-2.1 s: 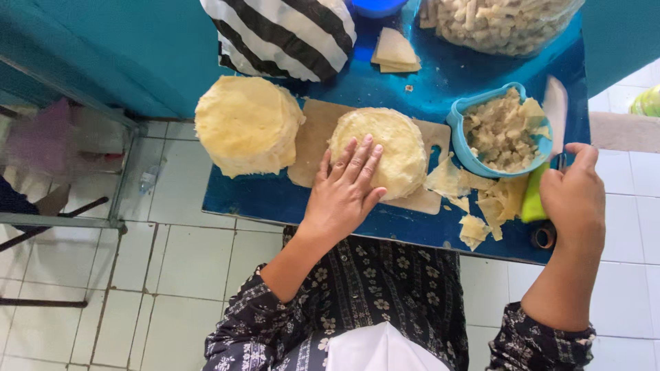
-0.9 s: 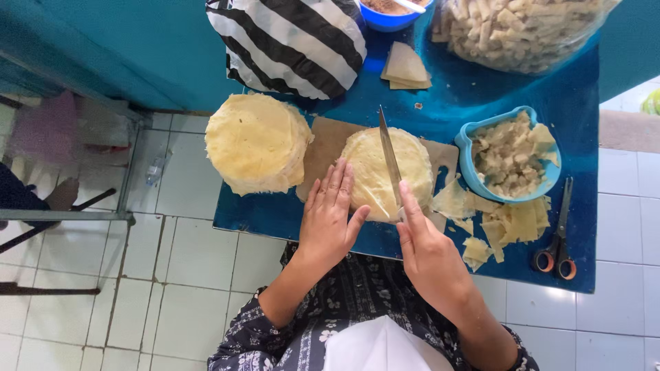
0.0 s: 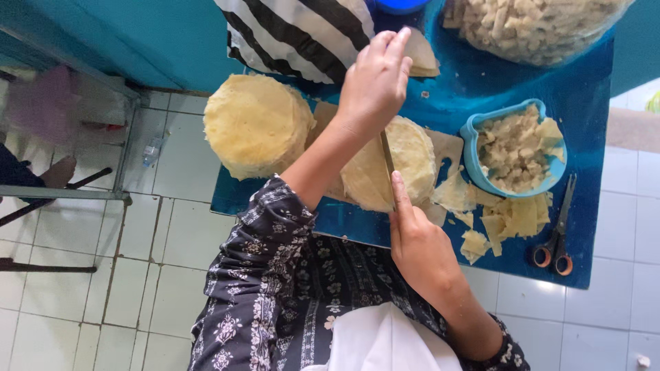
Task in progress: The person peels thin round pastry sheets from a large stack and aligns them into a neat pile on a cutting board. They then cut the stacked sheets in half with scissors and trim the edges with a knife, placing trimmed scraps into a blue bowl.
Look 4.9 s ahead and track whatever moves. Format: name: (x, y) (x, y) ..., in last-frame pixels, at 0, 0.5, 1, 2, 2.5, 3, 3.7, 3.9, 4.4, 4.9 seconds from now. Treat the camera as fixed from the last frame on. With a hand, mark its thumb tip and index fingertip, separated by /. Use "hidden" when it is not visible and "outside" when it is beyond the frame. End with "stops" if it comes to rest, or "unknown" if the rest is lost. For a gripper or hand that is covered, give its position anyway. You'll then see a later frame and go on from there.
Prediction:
knife with green handle: (392, 173) (393, 170) (385, 172) (381, 171) (384, 173) (397, 179) (387, 175) (387, 174) (390, 186) (389, 190)
left hand: (408, 58)/(404, 24) (376, 48)/(371, 21) (386, 54)/(382, 33) (402, 56)/(397, 34) (401, 65)/(397, 32) (430, 69)/(425, 38) (425, 62)/(415, 33) (420, 64)/(410, 36) (414, 79)/(404, 57) (410, 79)/(397, 65)
right hand: (392, 218)/(399, 172) (387, 223)/(400, 177) (383, 229)/(390, 181) (380, 230)/(389, 182) (382, 227)/(390, 182) (392, 225)/(415, 175) (385, 232)/(395, 187) (386, 230)/(396, 185) (393, 245)/(398, 195) (398, 252)/(398, 199)

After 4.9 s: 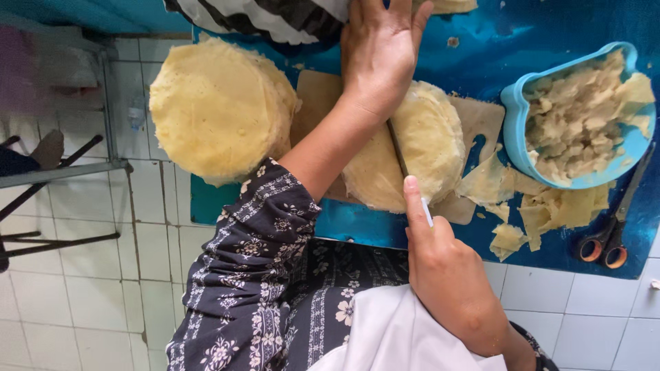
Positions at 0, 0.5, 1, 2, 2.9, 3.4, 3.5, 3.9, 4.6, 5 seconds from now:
knife with green handle: (402, 167) (404, 167) (402, 169) (410, 185) (417, 196) (417, 204) (416, 204) (418, 204) outside outside
small stack of pastry sheets: (406, 148) (406, 148) (406, 148) (406, 148) (406, 148) (406, 148) (406, 148) (406, 148) (386, 131) (381, 135)
left hand: (428, 7)/outside (432, 7)/outside (424, 16)/(406, 24) (410, 190)/(392, 139) (413, 175)/(400, 122) (507, 79)/(496, 13) (507, 87)/(505, 21) (501, 90)/(494, 31) (367, 127)/(330, 100) (355, 128)/(317, 111)
right hand: (413, 239)/(413, 181) (413, 238)/(416, 182) (411, 236)/(410, 184) (426, 222)/(438, 177) (424, 246)/(432, 204) (426, 246)/(438, 199) (426, 246)/(438, 200) (423, 247)/(436, 203) (595, 224)/(658, 190) (631, 98)/outside

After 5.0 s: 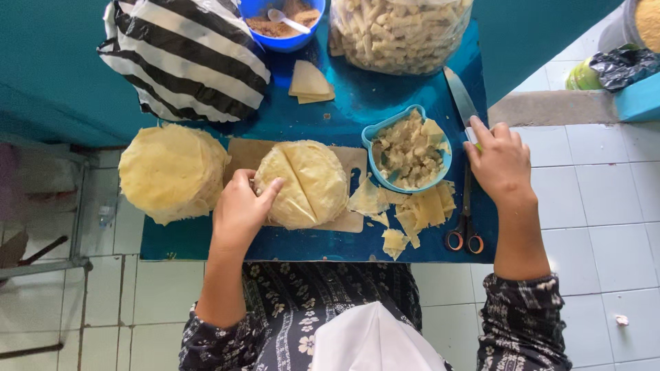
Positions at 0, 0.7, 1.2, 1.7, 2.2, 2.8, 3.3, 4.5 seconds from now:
black and orange scissors: (465, 213) (471, 245) (374, 267) (349, 269) (335, 252) (336, 251) (335, 246) (319, 242)
small stack of pastry sheets: (302, 184) (304, 185) (307, 185) (305, 186) (305, 186) (309, 188) (314, 190) (309, 198)
left hand: (282, 180)/(255, 174) (292, 199)/(271, 181) (306, 210)/(278, 185) (297, 211)/(284, 184) (296, 212)/(286, 185) (302, 215)/(294, 189) (306, 217)/(299, 192) (297, 227)/(296, 201)
right hand: (467, 145)/(474, 120) (480, 281)/(486, 262) (396, 305)/(379, 283) (363, 301)/(350, 289) (350, 278)/(337, 268) (351, 283)/(343, 271) (354, 278)/(349, 267) (330, 277)/(324, 266)

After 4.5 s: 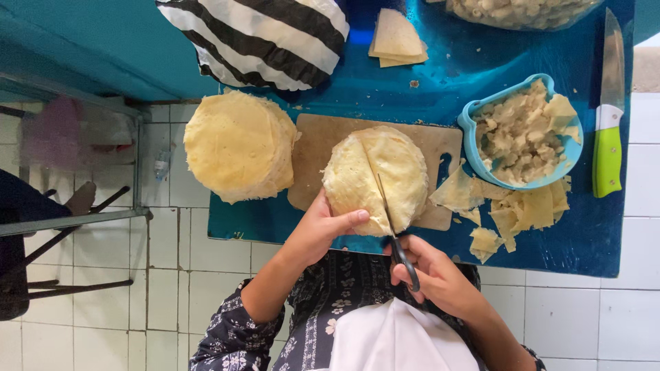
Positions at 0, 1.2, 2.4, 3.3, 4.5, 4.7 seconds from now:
black and orange scissors: (394, 235) (390, 220) (388, 221) (382, 203) (371, 188) (368, 186)
left hand: (365, 212)/(361, 180) (370, 215)/(359, 187) (356, 156)/(363, 152) (357, 141)/(369, 144) stops
right hand: (396, 268)/(386, 252) (399, 242)/(391, 235) (395, 243)/(386, 231) (397, 227)/(392, 216) (388, 212)/(386, 203) (388, 207)/(385, 203)

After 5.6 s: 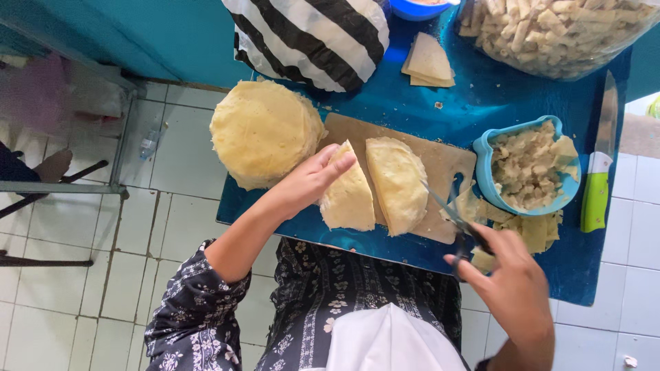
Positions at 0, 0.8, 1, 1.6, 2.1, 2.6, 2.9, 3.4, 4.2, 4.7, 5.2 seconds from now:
knife with green handle: (600, 154) (600, 154) (600, 154) (600, 154) (600, 154) (594, 148) (610, 160) (446, 189) (428, 185) stops
black and orange scissors: (460, 225) (503, 254) stops
small stack of pastry sheets: (397, 183) (397, 183) (396, 180) (402, 166) (435, 168) stops
half-round stack of pastry sheets: (346, 192) (332, 193) (334, 190) (334, 197) (345, 160) (343, 170) (331, 177) (322, 175) stops
left hand: (352, 162)/(357, 156) (338, 192)/(323, 160) (339, 190)/(320, 157) (339, 195)/(324, 163) (338, 146)/(327, 129) (325, 167)/(306, 149) (311, 180)/(273, 150) (381, 192)/(407, 168) (387, 169)/(410, 131) (481, 82)/(485, 38) (482, 88)/(483, 46)
right hand: (454, 267)/(473, 229) (450, 246)/(463, 235) (383, 236)/(390, 206) (436, 205)/(425, 193) (539, 201)/(538, 191) (572, 203)/(604, 177) (590, 194)/(630, 174) (426, 248)/(451, 206) (408, 249)/(429, 204) (409, 249)/(429, 206) (414, 247)/(434, 205)

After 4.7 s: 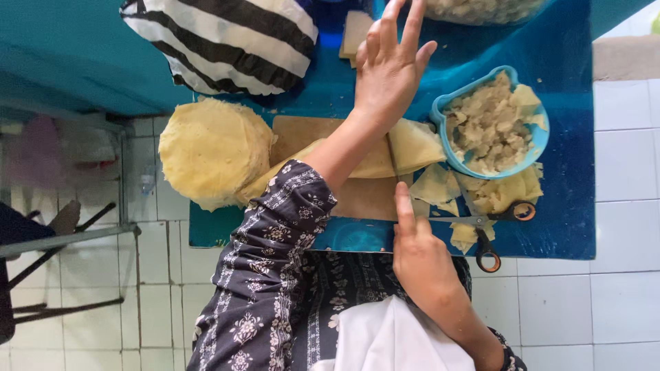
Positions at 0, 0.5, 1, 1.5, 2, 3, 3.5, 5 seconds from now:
knife with green handle: (395, 165) (397, 170) (401, 169) (593, 132) (585, 144) stops
black and orange scissors: (481, 220) (481, 220) (481, 220) (481, 220) (481, 220) (502, 237) (415, 238) (392, 214)
small stack of pastry sheets: (400, 147) (400, 147) (395, 145) (394, 145) (395, 144) (398, 147) (393, 149) (376, 155)
left hand: (432, 45)/outside (437, 51)/(424, 7) (374, 143)/(353, 127) (367, 133)/(355, 119) (366, 145)/(351, 126) (387, 150)/(361, 132) (379, 151)/(365, 135) (366, 140)/(374, 126)
right hand: (397, 234)/(406, 186) (399, 231)/(409, 184) (410, 226)/(420, 188) (559, 182)/(604, 147) (488, 250)/(509, 211) (508, 265)/(526, 235) (421, 257)/(395, 252) (381, 237)/(377, 223)

